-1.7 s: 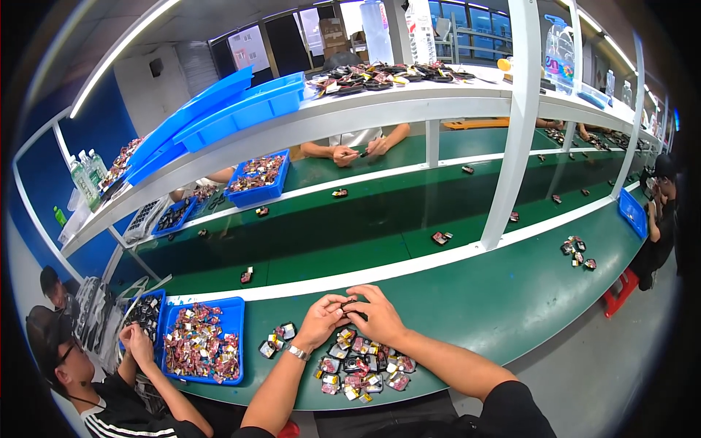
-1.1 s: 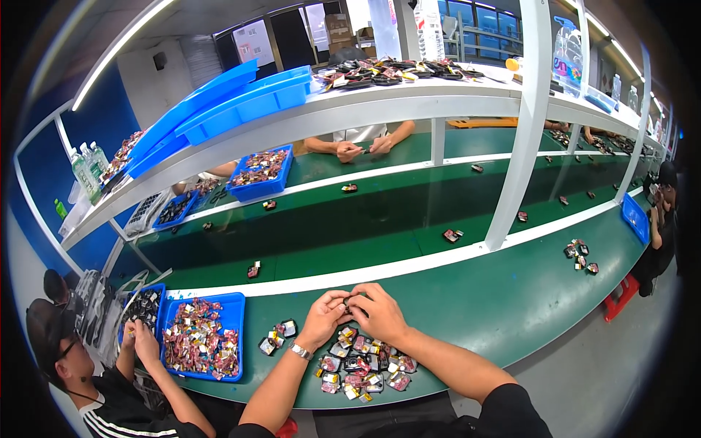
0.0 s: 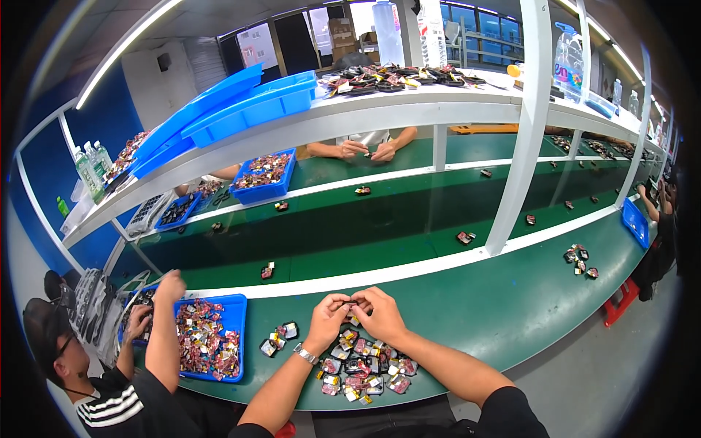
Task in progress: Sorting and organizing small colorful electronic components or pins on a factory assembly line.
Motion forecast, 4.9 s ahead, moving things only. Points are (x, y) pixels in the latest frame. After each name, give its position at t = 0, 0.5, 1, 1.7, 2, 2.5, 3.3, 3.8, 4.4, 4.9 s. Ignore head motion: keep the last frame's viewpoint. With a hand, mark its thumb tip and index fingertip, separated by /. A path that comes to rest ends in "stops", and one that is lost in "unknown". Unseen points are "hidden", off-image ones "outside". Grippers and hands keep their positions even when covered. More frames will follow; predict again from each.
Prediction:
black module with red circuit board and battery: (352, 308) (353, 311) (382, 254) (403, 249) stops
black module with red circuit board and battery: (267, 270) (267, 270) (267, 270) (293, 268) (303, 266) (390, 312) (326, 298) (317, 300) (321, 300) (330, 302)
left hand: (347, 306)/(349, 299) (350, 310)/(350, 301) (340, 301)/(344, 296) (351, 309)/(349, 301) (344, 309)/(349, 307) (321, 294)/(334, 299) (340, 307)/(345, 296) (346, 309)/(348, 297) stops
right hand: (355, 308)/(354, 298) (355, 309)/(355, 300) (392, 246)/(393, 241) (283, 277)/(288, 267) (326, 266)/(330, 251) (349, 319)/(344, 289) (353, 310)/(348, 297) (356, 309)/(349, 300) (363, 311)/(355, 305) (360, 316)/(359, 310)

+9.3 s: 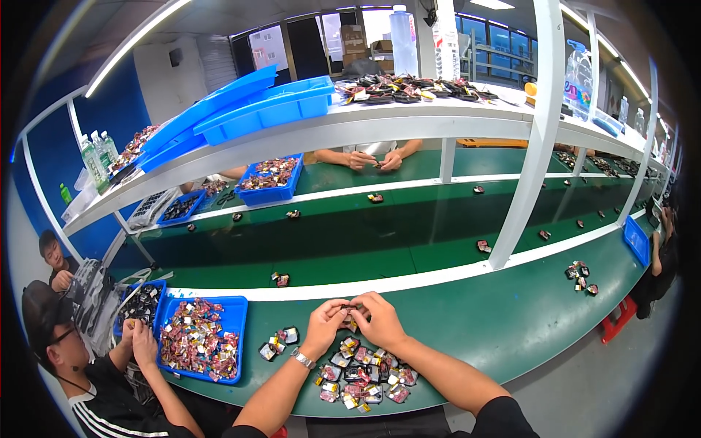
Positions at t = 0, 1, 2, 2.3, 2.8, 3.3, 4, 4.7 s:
black module with red circuit board and battery: (350, 312) (352, 312) (334, 270) (425, 257) stops
black module with red circuit board and battery: (280, 279) (280, 279) (280, 279) (280, 279) (329, 295) (343, 325) (347, 318) (350, 318)
left hand: (345, 311)/(348, 303) (349, 318)/(350, 302) (352, 320)/(357, 319) (356, 326)/(360, 325) (349, 312)/(356, 312) (346, 314)/(354, 310) stops
right hand: (353, 314)/(354, 305) (356, 318)/(354, 312) (380, 260)/(383, 249) (317, 283)/(333, 266) (353, 299)/(351, 270) (364, 329)/(351, 307) (361, 322)/(361, 318) (359, 324)/(357, 318)

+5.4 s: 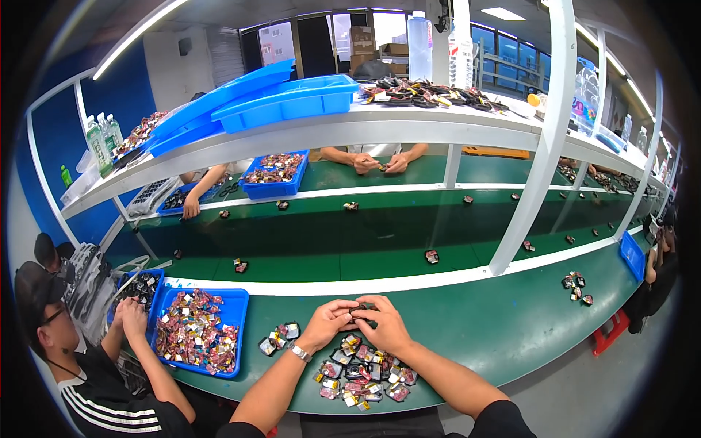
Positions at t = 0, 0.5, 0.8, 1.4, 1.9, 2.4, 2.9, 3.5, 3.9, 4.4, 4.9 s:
black module with red circuit board and battery: (358, 312) (357, 312) (354, 310) (353, 312) (358, 313) (357, 316) (358, 315) (388, 265) (401, 262) stops
black module with red circuit board and battery: (240, 265) (240, 265) (240, 265) (240, 265) (240, 265) (240, 265) (240, 265) (240, 265) (240, 265) (310, 264) (427, 317)
left hand: (349, 315)/(356, 304) (347, 315)/(354, 306) (347, 316)/(353, 306) (347, 312)/(354, 300) (352, 312)/(358, 302) (352, 311)/(357, 303) (355, 314)/(359, 303) (347, 310)/(352, 308) (356, 318)/(359, 312) (346, 315)/(351, 313) (328, 302)/(333, 299)
right hand: (359, 323)/(354, 313) (360, 321)/(355, 314) (357, 320)/(353, 313) (359, 318)/(359, 309) (360, 316)/(359, 308) (362, 311)/(362, 302) (361, 313)/(363, 303) (391, 257)/(397, 250) (290, 277)/(303, 262) (325, 275)/(329, 257) (361, 321)/(357, 294)

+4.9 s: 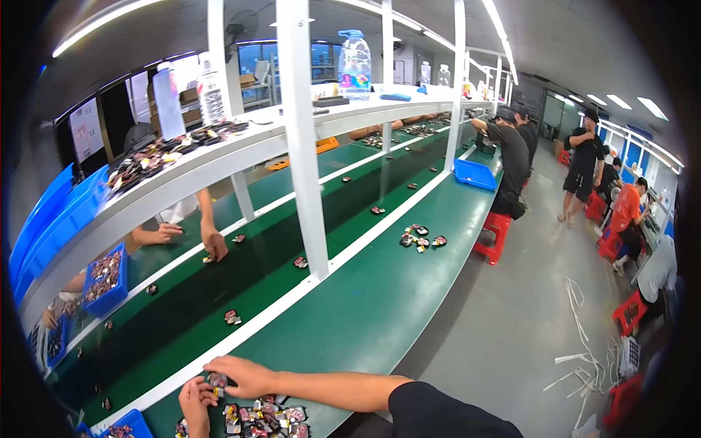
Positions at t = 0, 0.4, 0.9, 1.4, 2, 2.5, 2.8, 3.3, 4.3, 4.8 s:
black module with red circuit board and battery: (217, 382) (221, 391) (218, 381) (221, 382) (219, 383) (220, 382) (201, 381) (173, 387) (199, 370) (220, 374)
left hand: (197, 384)/(200, 380) (194, 386)/(207, 385) (199, 387)/(201, 374) (205, 391)/(205, 377) (211, 395)/(209, 381) (215, 395)/(207, 380) (213, 394)/(208, 381) (213, 390)/(212, 378) (219, 382)/(217, 372) (208, 388)/(201, 379)
right hand: (228, 388)/(207, 367) (225, 398)/(195, 379) (220, 393)/(211, 386) (225, 393)/(219, 389) (221, 396)/(223, 394) (224, 398)/(225, 396) (223, 397)/(220, 392) (225, 391)/(218, 386) (231, 386)/(221, 377) (221, 392)/(215, 389)

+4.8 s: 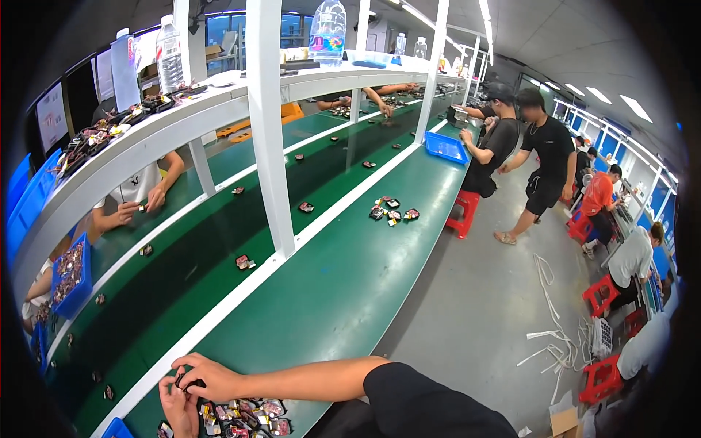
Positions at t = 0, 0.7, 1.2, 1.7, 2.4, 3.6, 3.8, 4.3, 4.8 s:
black module with red circuit board and battery: (186, 380) (187, 383) (188, 383) (192, 385) (191, 384) (194, 387) (194, 383) (196, 383) (194, 350)
left hand: (178, 388)/(171, 379) (183, 386)/(179, 375) (185, 389)/(179, 379) (188, 385)/(184, 377) (192, 387)/(186, 376) (189, 389)/(188, 380) (190, 387)/(188, 377) (193, 387)/(189, 377) (181, 387)/(180, 375)
right hand: (192, 391)/(186, 389) (193, 381)/(186, 377) (191, 385)/(183, 379) (192, 382)/(188, 376) (193, 385)/(186, 376) (194, 389)/(186, 383) (194, 384)/(187, 377) (196, 380)/(191, 375) (190, 340)/(188, 338)

